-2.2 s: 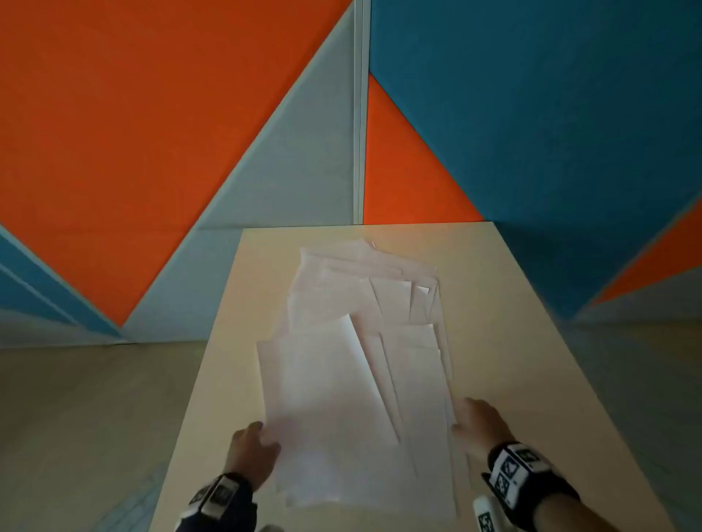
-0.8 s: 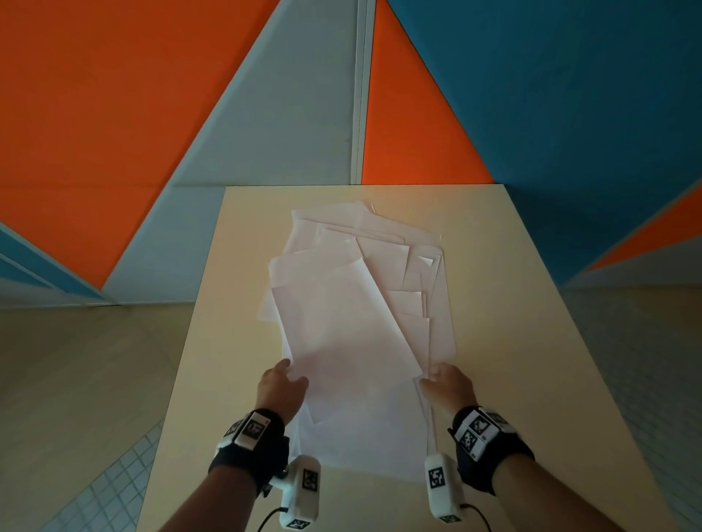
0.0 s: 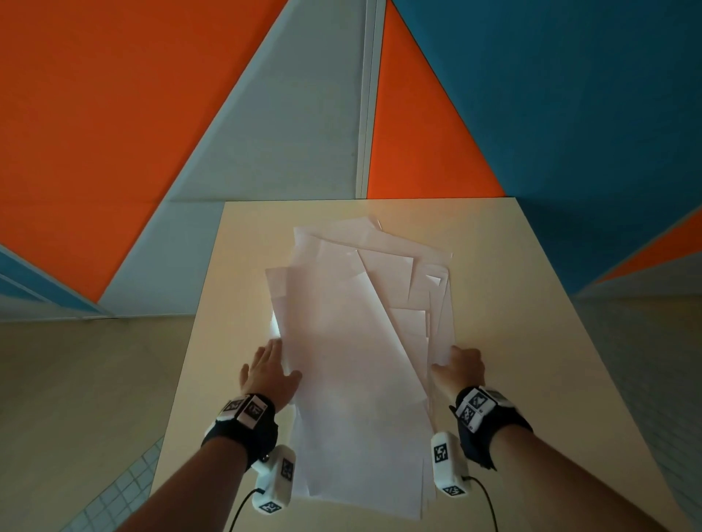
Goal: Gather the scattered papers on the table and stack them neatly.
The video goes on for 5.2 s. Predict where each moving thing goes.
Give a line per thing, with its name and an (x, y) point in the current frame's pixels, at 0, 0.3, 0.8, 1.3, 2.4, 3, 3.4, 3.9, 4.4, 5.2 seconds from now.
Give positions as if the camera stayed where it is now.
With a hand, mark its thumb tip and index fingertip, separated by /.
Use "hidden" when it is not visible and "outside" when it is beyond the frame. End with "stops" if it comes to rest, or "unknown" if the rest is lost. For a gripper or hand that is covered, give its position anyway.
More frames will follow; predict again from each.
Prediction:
stack of white paper sheets: (362, 353) (355, 354) (351, 349) (357, 343) (361, 331) (358, 332) (357, 338) (357, 338) (355, 322) (357, 310)
left hand: (296, 370)/(275, 335) (289, 368)/(273, 336) (281, 354)/(264, 331) (290, 332)/(275, 307) (307, 286)/(293, 265) (361, 372)/(367, 312) (351, 396)/(377, 337) (355, 425)/(382, 357) (357, 410)/(379, 355) (303, 328)/(282, 308)
right hand: (438, 369)/(446, 370) (432, 368)/(437, 371) (431, 361)/(435, 363) (428, 328)/(436, 329) (403, 276)/(405, 271) (360, 269)/(356, 238) (361, 282)/(354, 251) (356, 269)/(355, 242) (353, 260)/(356, 236) (430, 313)/(442, 321)

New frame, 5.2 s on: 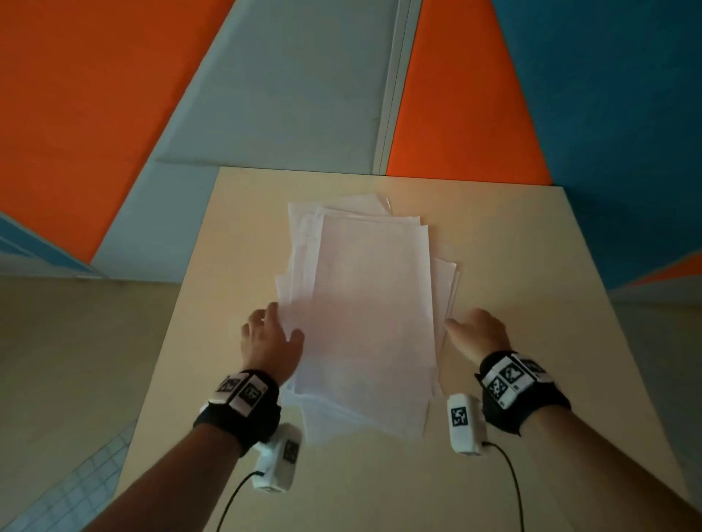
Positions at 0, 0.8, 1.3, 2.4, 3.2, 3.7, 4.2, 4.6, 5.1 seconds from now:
stack of white paper sheets: (364, 313) (359, 310) (359, 311) (354, 301) (356, 304) (357, 304) (361, 302) (356, 306) (359, 352)
left hand: (299, 331)/(276, 303) (286, 346)/(284, 333) (292, 320)/(280, 307) (298, 307)/(283, 306) (310, 304)/(295, 311) (308, 304)/(297, 301) (321, 300)/(309, 294) (317, 311)/(311, 300) (312, 356)/(304, 333)
right hand: (450, 324)/(462, 333) (433, 362)/(434, 368) (455, 325)/(456, 332) (423, 327)/(423, 332) (427, 332)/(425, 331) (429, 338)/(424, 336) (427, 335)/(422, 336) (423, 334)/(420, 338) (411, 376)/(406, 363)

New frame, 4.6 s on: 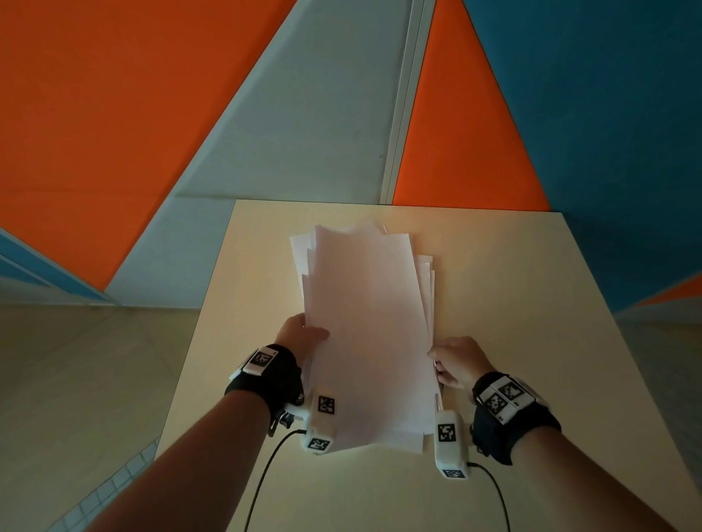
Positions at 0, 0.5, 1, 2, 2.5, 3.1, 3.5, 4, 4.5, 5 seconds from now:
stack of white paper sheets: (367, 331) (372, 376) (389, 378) (381, 344) (377, 346) (379, 357) (383, 355) (379, 354) (388, 354) (395, 347)
left hand: (331, 337)/(324, 326) (327, 382)/(318, 359) (347, 377)/(340, 347) (326, 343)/(310, 337) (331, 337)/(305, 335) (336, 361)/(335, 340) (337, 377)/(334, 343) (340, 404)/(340, 418) (324, 299)/(307, 274) (339, 297)/(326, 273)
right hand: (434, 358)/(431, 362) (424, 400)/(418, 388) (433, 377)/(431, 363) (431, 325)/(444, 324) (414, 329)/(429, 329) (421, 356)/(417, 338) (430, 361)/(431, 339) (461, 401)/(472, 361) (465, 415)/(493, 414) (443, 402)/(473, 392)

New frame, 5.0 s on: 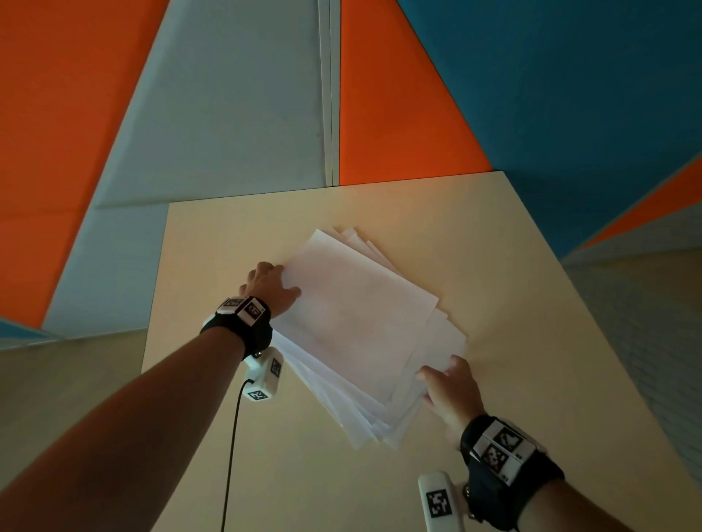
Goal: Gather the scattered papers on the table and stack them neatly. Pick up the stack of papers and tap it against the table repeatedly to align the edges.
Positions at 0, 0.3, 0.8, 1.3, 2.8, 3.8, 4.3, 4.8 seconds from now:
stack of white paper sheets: (362, 329) (355, 325) (340, 331) (344, 327) (376, 294) (385, 312) (394, 326) (394, 320)
left hand: (298, 289)/(281, 266) (285, 296)/(270, 271) (306, 348)/(300, 348) (312, 335)/(307, 343) (311, 325)/(297, 294) (313, 301)/(284, 269) (323, 315)/(315, 292) (334, 316)/(323, 294)
right hand: (415, 374)/(443, 358) (419, 353)/(441, 330) (392, 306)/(406, 292) (399, 312)/(408, 298) (431, 312)/(434, 301) (431, 325)/(445, 303) (427, 337)/(438, 309) (419, 336)/(431, 316)

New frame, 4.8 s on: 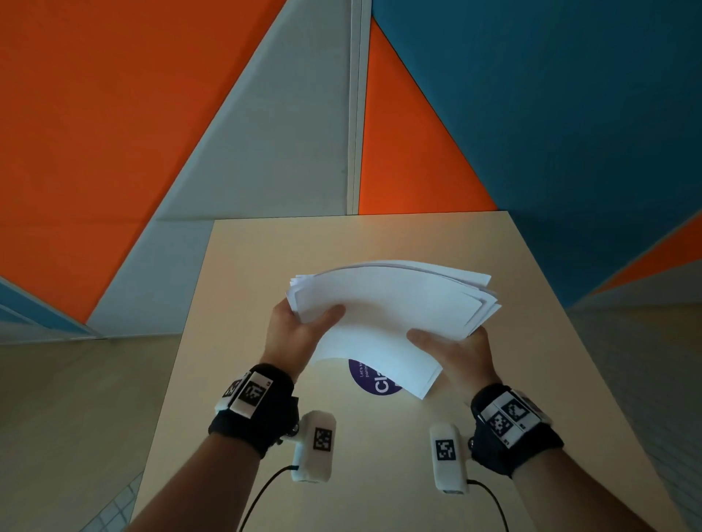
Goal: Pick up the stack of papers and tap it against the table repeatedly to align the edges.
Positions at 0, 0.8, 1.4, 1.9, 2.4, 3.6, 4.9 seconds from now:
stack of white paper sheets: (389, 318) (388, 317) (383, 313) (383, 307) (381, 309) (387, 304) (397, 315)
left hand: (340, 308)/(333, 291) (345, 311)/(338, 295) (315, 261)/(328, 268) (314, 254)/(334, 271) (323, 256)/(329, 254) (446, 297)/(436, 283) (356, 286)/(356, 272)
right hand: (411, 335)/(422, 319) (411, 340)/(419, 320) (410, 323)/(424, 298) (413, 312)/(423, 293) (412, 312)/(421, 292) (441, 313)/(450, 298) (440, 299)/(438, 284)

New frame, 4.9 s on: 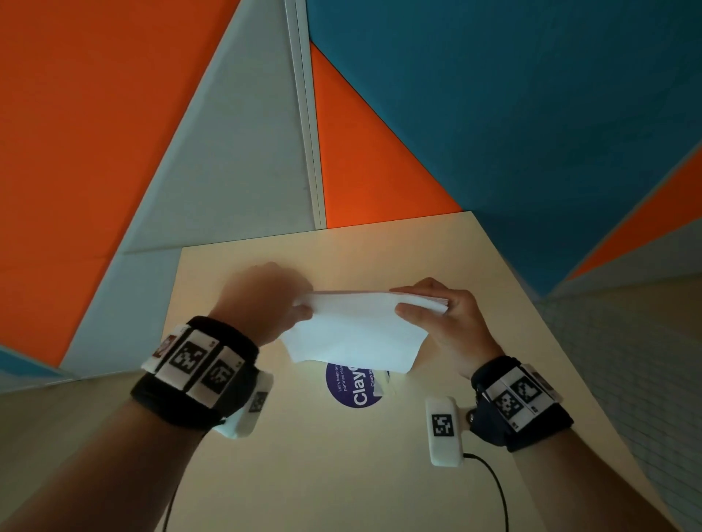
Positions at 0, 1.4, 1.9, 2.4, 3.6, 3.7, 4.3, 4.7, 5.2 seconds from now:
stack of white paper sheets: (358, 329) (357, 321) (350, 317) (355, 340) (354, 350) (354, 355) (354, 352) stops
left hand: (315, 304)/(315, 290) (309, 325)/(317, 316) (298, 299)/(309, 285) (305, 316)/(308, 316) (267, 321)/(283, 332) (268, 325)/(281, 335) (268, 319)/(277, 329) (268, 315)/(279, 331) (276, 303)/(289, 300)
right hand: (398, 309)/(394, 294) (382, 327)/(389, 309) (392, 308)/(398, 302) (430, 317)/(443, 286) (409, 355)/(414, 341) (407, 356)/(411, 344) (405, 355)/(419, 360) (406, 358)/(411, 353) (406, 357)/(411, 355)

